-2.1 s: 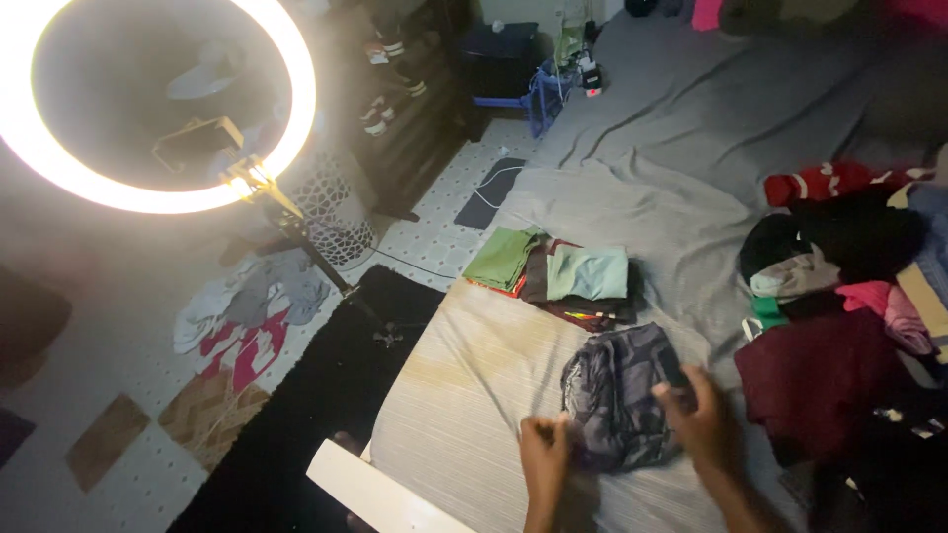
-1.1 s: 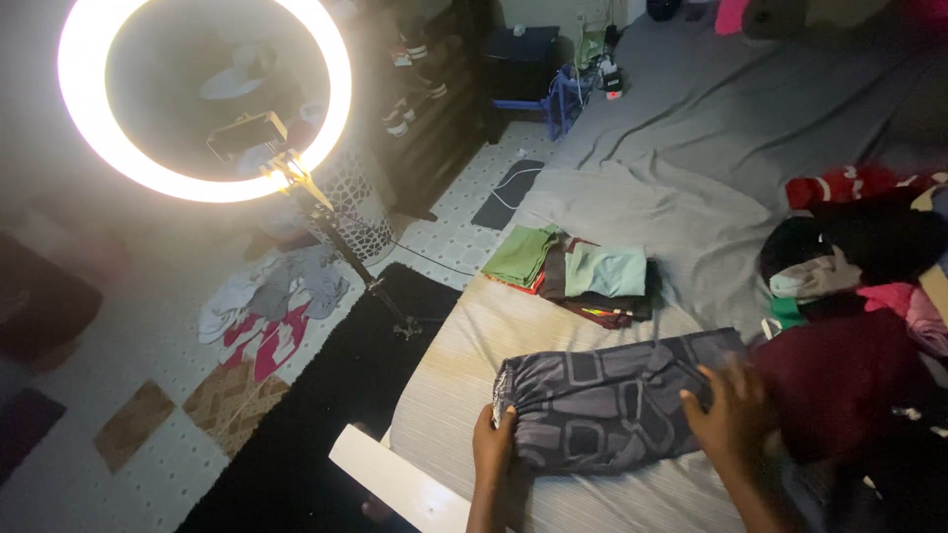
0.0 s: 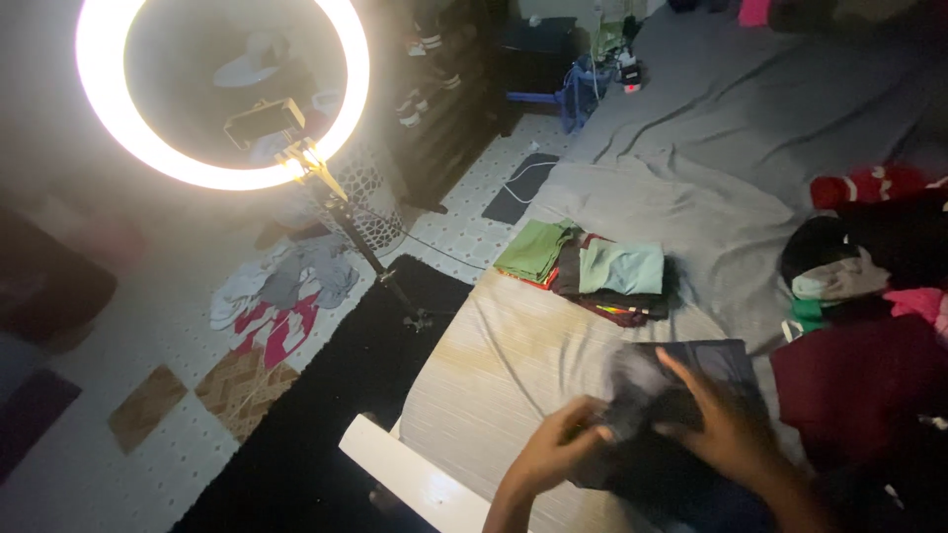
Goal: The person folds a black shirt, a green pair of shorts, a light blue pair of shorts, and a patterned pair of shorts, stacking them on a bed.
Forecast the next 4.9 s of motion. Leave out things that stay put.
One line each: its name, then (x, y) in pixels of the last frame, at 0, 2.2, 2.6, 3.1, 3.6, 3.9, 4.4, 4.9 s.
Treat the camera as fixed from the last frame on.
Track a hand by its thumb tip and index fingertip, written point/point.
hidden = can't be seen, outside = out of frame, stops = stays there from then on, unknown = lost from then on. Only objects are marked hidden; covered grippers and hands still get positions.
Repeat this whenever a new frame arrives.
grey patterned shorts: (659, 429) (561, 433) (587, 459) (562, 381) (653, 346) (599, 363) (605, 401) (601, 413)
left hand: (588, 417)/(593, 412) (325, 366)/(353, 360) (576, 446)/(581, 413) (377, 311)/(381, 299) (363, 234)/(388, 226) (464, 261)/(466, 258) (520, 367)/(500, 351) (495, 422)/(482, 428)
right hand: (667, 429)/(667, 375) (877, 370)/(878, 345) (591, 497)/(582, 427) (806, 376)/(799, 374) unknown

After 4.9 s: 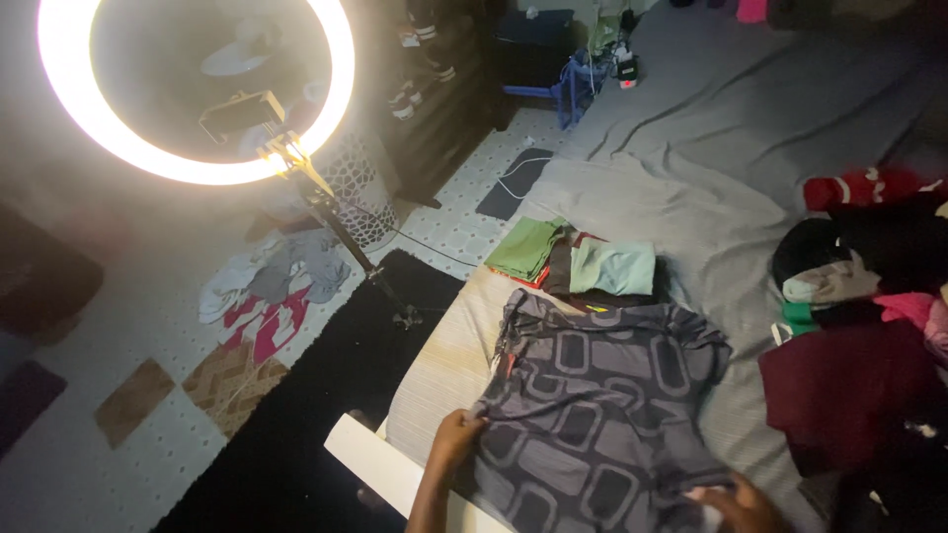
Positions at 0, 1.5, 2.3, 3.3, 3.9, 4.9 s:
left hand: (489, 424)/(475, 429) (475, 405)/(470, 419) (472, 407)/(470, 420) (472, 407)/(470, 420) (473, 407)/(470, 420) (448, 418)/(442, 424)
right hand: (703, 508)/(692, 491) (715, 421)/(727, 409) (712, 424)/(736, 411) (709, 424)/(730, 406) (709, 421)/(730, 407) (702, 515)/(702, 497)

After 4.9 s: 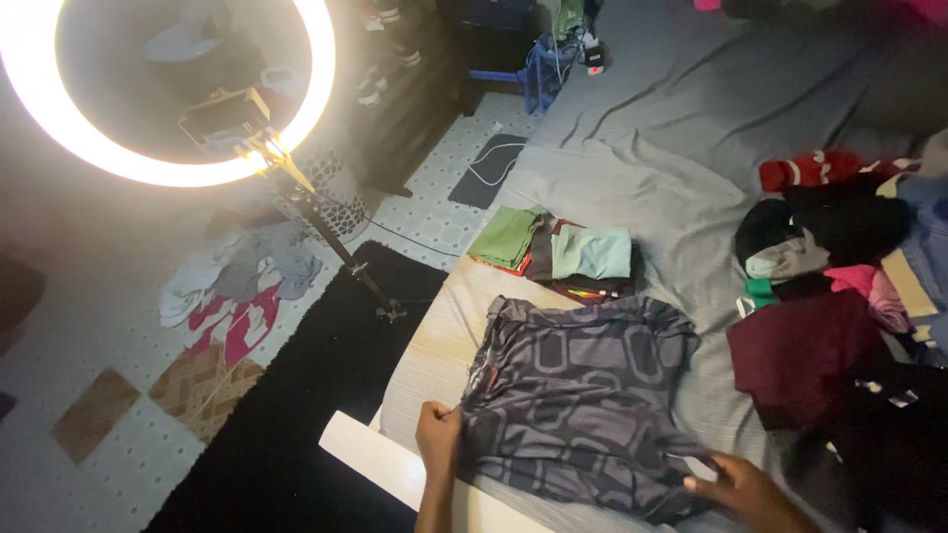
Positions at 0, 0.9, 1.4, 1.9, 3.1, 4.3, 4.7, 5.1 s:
grey patterned shorts: (578, 403) (580, 396) (599, 328) (672, 253) (620, 396) (628, 388) stops
left hand: (449, 407)/(443, 413) (499, 336)/(473, 328) (475, 223)/(482, 225) (430, 257)/(432, 252) (506, 458)/(503, 452) (545, 376)/(532, 371) (523, 360)/(513, 362) (517, 351)/(510, 357)
right hand: (690, 479)/(689, 463) (648, 332)/(698, 303) (758, 211)/(755, 210) (856, 293)/(863, 290) (771, 493)/(768, 478) (739, 453)/(742, 453) stops

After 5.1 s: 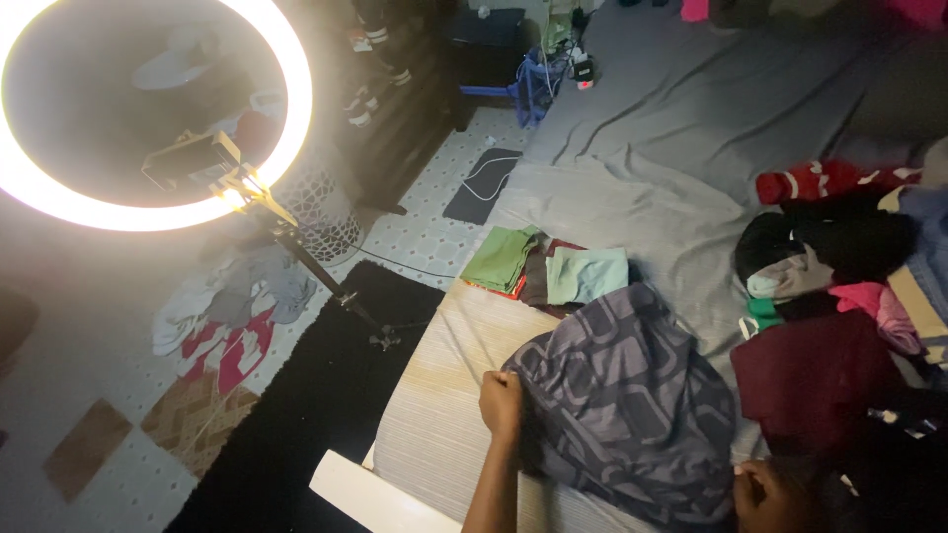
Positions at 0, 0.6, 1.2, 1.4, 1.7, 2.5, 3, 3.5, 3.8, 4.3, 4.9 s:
grey patterned shorts: (622, 407) (622, 404) (621, 396) (622, 395) (625, 390) (613, 392) (612, 388) (615, 403) (627, 407) (640, 418) (666, 387)
left hand: (512, 373)/(504, 380) (501, 371)/(514, 377) (487, 365)/(499, 360) (488, 365)/(500, 360) (488, 365)/(501, 362) (481, 366)/(492, 360) (479, 358)/(490, 351) (547, 322)/(556, 319) (564, 328)/(541, 302) (585, 328)/(560, 314) (584, 379)/(567, 330)
right hand: (737, 473)/(744, 470) (740, 472)/(746, 469) (752, 464)/(753, 460) (729, 471)/(743, 465) (748, 423)/(754, 425) (690, 357)/(704, 358) (722, 358)/(722, 353) (570, 344)/(572, 315) (570, 340)/(565, 309) (588, 353)/(576, 326) (635, 284)/(637, 267)

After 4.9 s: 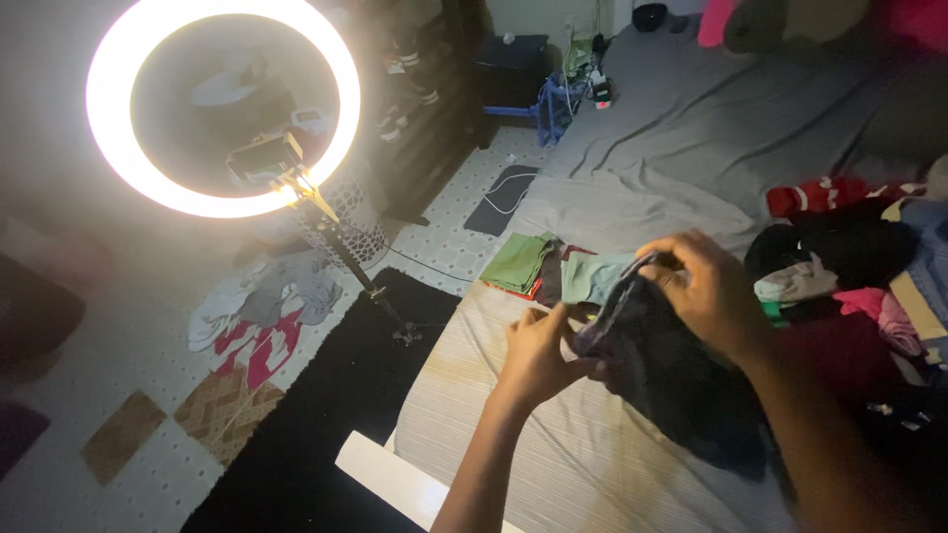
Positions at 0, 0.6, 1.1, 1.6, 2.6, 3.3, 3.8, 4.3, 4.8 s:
grey patterned shorts: (670, 367) (636, 341) (577, 306) (659, 327) (586, 319) (565, 325) (555, 325) (533, 308) (524, 321)
left hand: (595, 362)/(580, 316) (598, 312)/(596, 287) (553, 240)/(556, 208) (627, 263)/(617, 224) (588, 241)/(605, 212) (568, 246)/(574, 211) (538, 225)/(536, 184) (507, 220)/(515, 176) (503, 241)/(519, 188)
right hand: (642, 272)/(643, 258) (633, 255)/(625, 238) (644, 232)/(663, 212) (624, 247)/(645, 194) (601, 332)/(610, 299) (581, 380)/(589, 361) (608, 408)/(609, 372) (593, 441)/(592, 419) (594, 395)/(596, 384)

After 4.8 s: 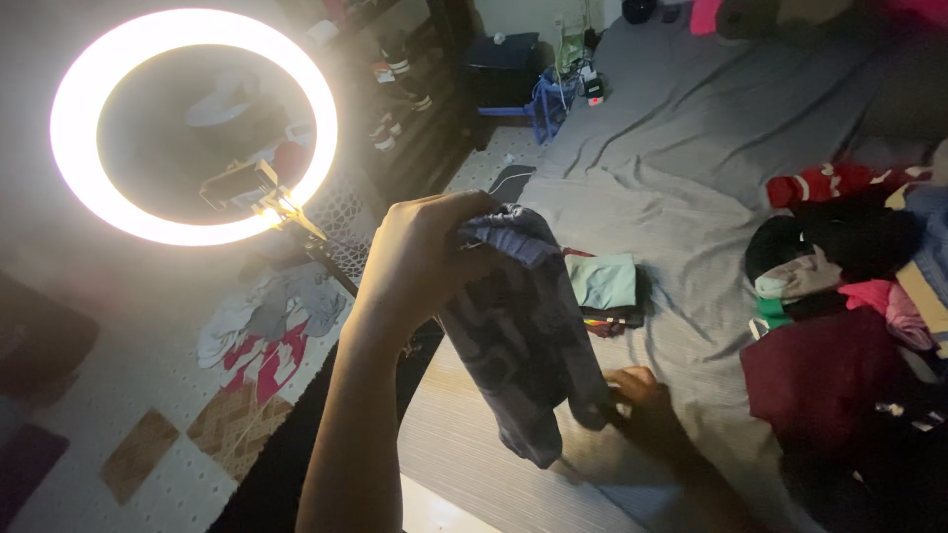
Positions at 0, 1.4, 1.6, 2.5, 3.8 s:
grey patterned shorts: (521, 333) (622, 401) (625, 409) (611, 435) (622, 432)
left hand: (488, 258)/(501, 202) (485, 436)/(492, 418) (482, 444)/(487, 430) (577, 413)/(563, 375) (609, 429)/(581, 394)
right hand: (600, 402)/(602, 391) (761, 480)/(760, 470) (773, 502)/(769, 487) (605, 426)/(608, 381) (672, 340)/(691, 323)

